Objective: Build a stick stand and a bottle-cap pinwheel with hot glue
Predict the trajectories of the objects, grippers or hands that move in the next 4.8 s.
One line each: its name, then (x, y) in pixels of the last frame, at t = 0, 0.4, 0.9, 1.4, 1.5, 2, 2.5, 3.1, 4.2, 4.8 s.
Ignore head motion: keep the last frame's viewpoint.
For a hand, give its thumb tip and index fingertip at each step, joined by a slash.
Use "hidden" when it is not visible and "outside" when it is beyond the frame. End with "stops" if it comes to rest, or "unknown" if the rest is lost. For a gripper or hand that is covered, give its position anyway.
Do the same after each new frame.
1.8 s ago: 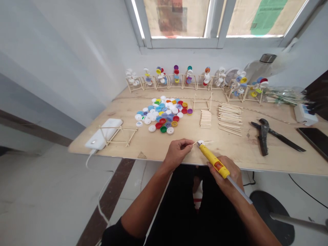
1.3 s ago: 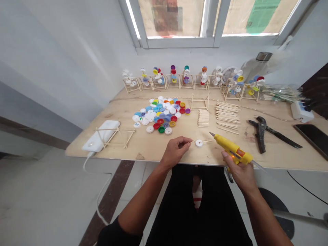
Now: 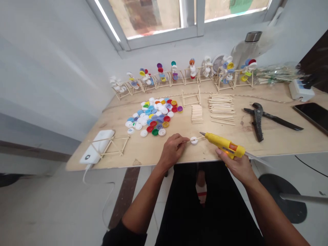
yellow hot glue gun: (225, 146) (225, 146) (225, 145) (225, 145) (225, 146) (225, 146) (246, 122) (232, 139) (229, 137) (232, 137)
left hand: (186, 143)/(190, 141) (186, 143)/(191, 141) (185, 143)/(191, 141) (186, 144)/(190, 141) (186, 145)/(189, 140) (187, 147)/(190, 141) (185, 147)/(189, 141) (189, 147)/(191, 141) (197, 150)/(196, 139) (195, 150)/(194, 137)
right hand: (216, 149)/(215, 145) (216, 149)/(216, 146) (216, 149)/(215, 147) (216, 149)/(215, 147) (216, 150)/(216, 147) (215, 150)/(215, 146) (228, 129)/(231, 127) (218, 144)/(223, 140) (217, 142)/(221, 141) (220, 140)/(223, 141)

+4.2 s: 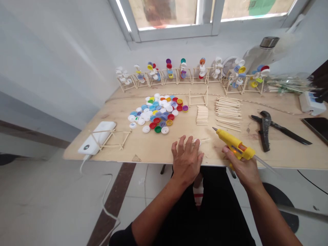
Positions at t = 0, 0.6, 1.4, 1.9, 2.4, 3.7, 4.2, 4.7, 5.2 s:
yellow hot glue gun: (236, 144) (239, 145) (240, 145) (240, 145) (240, 145) (241, 146) (242, 146) (263, 147) (267, 148)
short wooden stick: hidden hidden (200, 155) (200, 155) (201, 154) (200, 155) (200, 155) (200, 154) (200, 148)
left hand: (200, 154)/(200, 142) (198, 154)/(199, 140) (191, 152)/(195, 141) (195, 152)/(200, 145) (197, 151)/(201, 145) (196, 152)/(199, 146) (189, 148)/(186, 152) (195, 153)/(197, 148) (196, 144)/(200, 141)
right hand: (223, 148)/(226, 147) (226, 147)/(228, 148) (228, 148)/(229, 148) (228, 148)/(228, 148) (228, 148)/(228, 148) (228, 149)/(229, 149) (230, 149)/(230, 149) (247, 148)/(245, 151) (252, 148)/(248, 152)

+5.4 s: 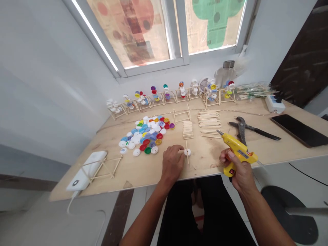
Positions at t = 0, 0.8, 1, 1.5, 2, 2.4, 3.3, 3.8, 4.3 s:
yellow hot glue gun: (239, 149) (241, 150) (241, 150) (240, 151) (239, 151) (239, 151) (236, 151) (231, 152) (223, 152)
short wooden stick: hidden hidden hidden hidden (188, 136) (188, 138) (184, 140) (180, 148) (180, 150)
left hand: (182, 155)/(184, 151) (209, 137)/(210, 135) (209, 136)/(209, 136) (210, 134)/(210, 134) (184, 136)/(186, 137) (183, 141)/(184, 141) (179, 142)/(180, 143) (177, 153)/(179, 150) (178, 154)/(179, 153)
right hand: (228, 152)/(226, 156) (229, 153)/(227, 155) (229, 153)/(227, 156) (228, 153)/(227, 155) (228, 153)/(227, 156) (227, 153)/(226, 156) (224, 154)/(224, 156) (219, 155)/(221, 157) (212, 157)/(214, 156)

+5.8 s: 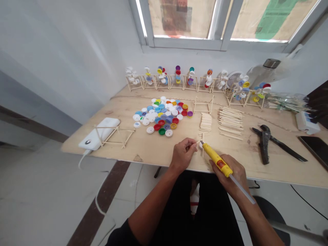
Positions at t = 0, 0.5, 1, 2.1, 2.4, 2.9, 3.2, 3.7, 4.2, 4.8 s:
yellow hot glue gun: (217, 160) (218, 159) (219, 159) (241, 157) stops
right hand: (214, 163)/(218, 167) (215, 162)/(219, 168) (216, 163)/(221, 168) (229, 158)/(229, 158) (229, 159)/(230, 158) (229, 159)/(228, 158) (229, 159)/(230, 159) (229, 159)/(230, 160) (229, 159)/(229, 159) (228, 159)/(228, 157)

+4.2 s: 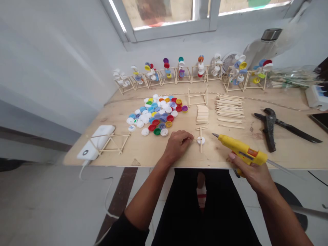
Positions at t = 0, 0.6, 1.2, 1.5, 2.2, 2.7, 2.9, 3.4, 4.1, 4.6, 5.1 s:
yellow hot glue gun: (242, 150) (243, 149) (241, 149) (240, 150) (241, 151) (242, 151) (241, 151) (241, 151) (226, 168) (223, 172) (223, 173)
short wooden stick: (201, 128) (201, 128) (201, 128) (201, 128) (203, 128) (192, 128) (185, 138) (190, 147) (193, 150) (192, 153) (193, 153)
left hand: (190, 140)/(193, 141) (189, 139)/(193, 141) (190, 142)/(194, 137) (191, 145)/(196, 139) (196, 131)/(198, 131) (185, 131)/(186, 132) (178, 141)/(179, 143) (186, 150)/(186, 150) (194, 154)/(193, 150) (194, 156)/(194, 152) (194, 157)/(193, 153)
right hand: (229, 153)/(231, 152) (228, 153)/(229, 150) (229, 153)/(231, 150) (229, 153)/(232, 151) (229, 156)/(227, 151) (230, 154)/(227, 151) (230, 154)/(228, 152) (229, 155)/(230, 151) (217, 172)/(217, 171) (214, 175)/(223, 183) (215, 175)/(225, 183)

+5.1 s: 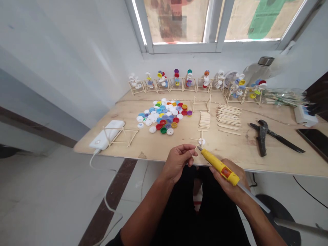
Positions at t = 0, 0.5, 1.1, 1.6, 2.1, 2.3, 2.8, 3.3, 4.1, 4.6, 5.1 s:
yellow hot glue gun: (220, 167) (221, 165) (221, 165) (220, 165) (220, 166) (228, 162) (277, 153) (271, 144) (276, 149) stops
short wooden stick: (196, 148) (197, 147) (196, 147) (196, 146) (196, 147) (196, 148) (199, 148) (205, 150) (205, 152) (207, 156) (211, 140)
left hand: (197, 151)/(196, 148) (197, 151)/(195, 149) (197, 151)/(196, 149) (197, 151)/(196, 149) (197, 150)/(196, 148) (197, 150)/(195, 149) (199, 150)/(196, 147) (206, 154)/(201, 150) (207, 155)/(200, 154) (209, 163)/(203, 162) (203, 154)/(203, 148)
right hand: (213, 168)/(221, 176) (214, 168)/(223, 176) (214, 167)/(223, 176) (214, 167)/(223, 176) (214, 169)/(224, 177) (221, 164)/(229, 173) (267, 158)/(271, 156) (277, 148)/(272, 145) (240, 160)/(234, 155) (207, 161)/(206, 162) (213, 144)/(213, 144)

